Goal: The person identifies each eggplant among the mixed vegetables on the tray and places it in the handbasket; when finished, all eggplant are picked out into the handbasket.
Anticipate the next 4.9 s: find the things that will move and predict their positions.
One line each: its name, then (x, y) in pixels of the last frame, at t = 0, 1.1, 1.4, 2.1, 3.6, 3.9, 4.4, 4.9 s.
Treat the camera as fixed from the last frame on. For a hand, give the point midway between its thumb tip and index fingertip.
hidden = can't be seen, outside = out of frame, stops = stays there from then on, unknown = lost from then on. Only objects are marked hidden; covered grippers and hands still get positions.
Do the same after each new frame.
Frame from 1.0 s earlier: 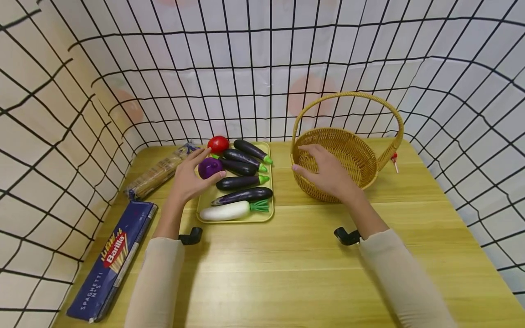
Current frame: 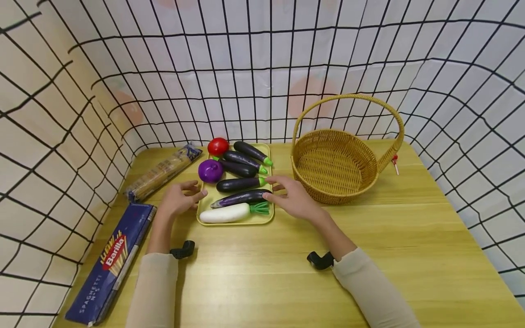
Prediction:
dark purple eggplant without green stem: (243, 198) (241, 197) (240, 198) (250, 191) (330, 152) stops
right hand: (268, 187) (253, 193) (252, 194) (265, 188) (342, 152) (340, 153) (339, 151) (336, 151)

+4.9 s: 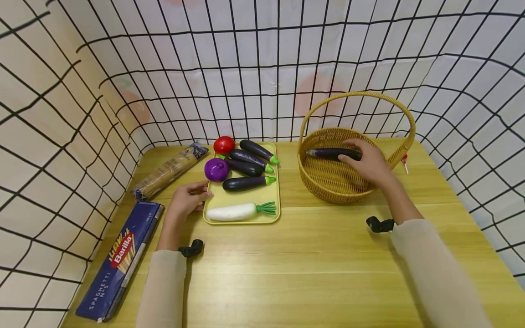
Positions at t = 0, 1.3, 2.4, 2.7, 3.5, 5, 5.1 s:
dark eggplant with green stem: (247, 183) (247, 183) (247, 183) (246, 183) (246, 183) (298, 167) (304, 165)
right hand: (343, 150) (267, 178) (259, 179) (257, 181) (254, 182) (307, 167) (313, 166)

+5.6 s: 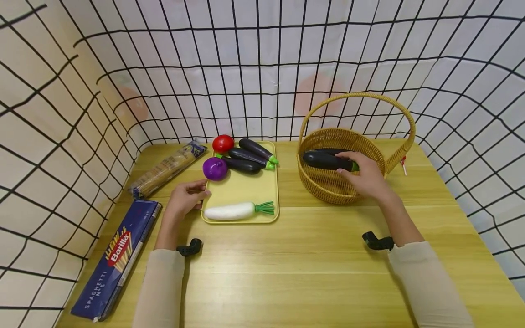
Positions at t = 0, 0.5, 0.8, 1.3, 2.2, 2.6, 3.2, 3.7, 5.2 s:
right hand: (340, 163) (341, 165) (340, 163) (340, 162) (307, 163) (276, 167) (265, 170) (258, 165) (255, 165)

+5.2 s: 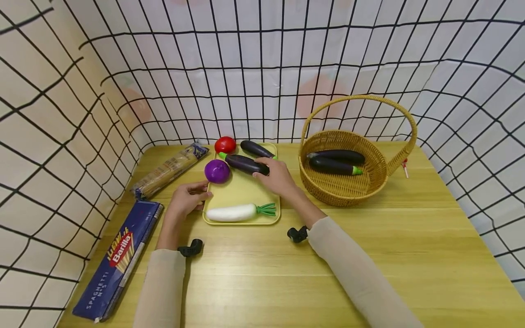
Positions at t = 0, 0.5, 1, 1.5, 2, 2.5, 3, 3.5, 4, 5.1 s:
dark eggplant with green stem: (244, 164) (256, 161) (281, 162) (318, 166) (340, 167) (338, 176) (335, 174) stops
right hand: (257, 166) (271, 163) (297, 165) (333, 169) (354, 171) (352, 175) (348, 175) (345, 172) (318, 166) (270, 168)

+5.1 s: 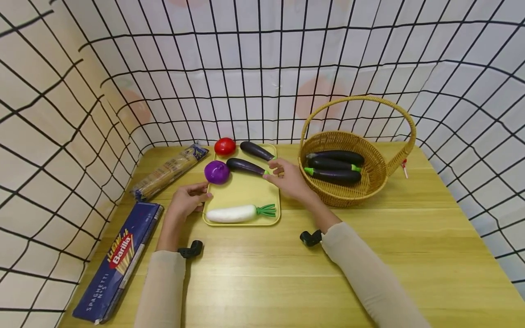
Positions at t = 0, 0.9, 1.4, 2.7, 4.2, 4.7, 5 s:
dark eggplant with green stem: (249, 167) (249, 167) (248, 167) (258, 162) (333, 169) (336, 176) (337, 178)
right hand: (270, 169) (263, 168) (260, 168) (272, 165) (347, 173) (350, 178) (348, 181)

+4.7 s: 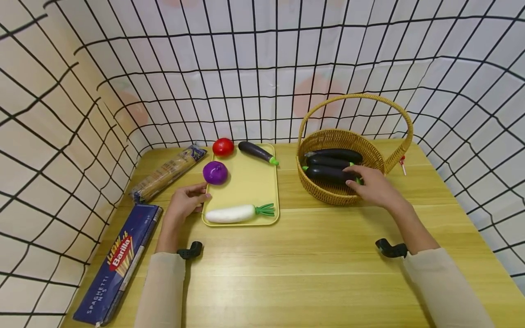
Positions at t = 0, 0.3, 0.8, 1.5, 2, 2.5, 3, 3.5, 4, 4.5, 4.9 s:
right hand: (348, 176) (346, 179) (346, 182) (334, 169) (299, 163) (274, 159) (271, 156) stops

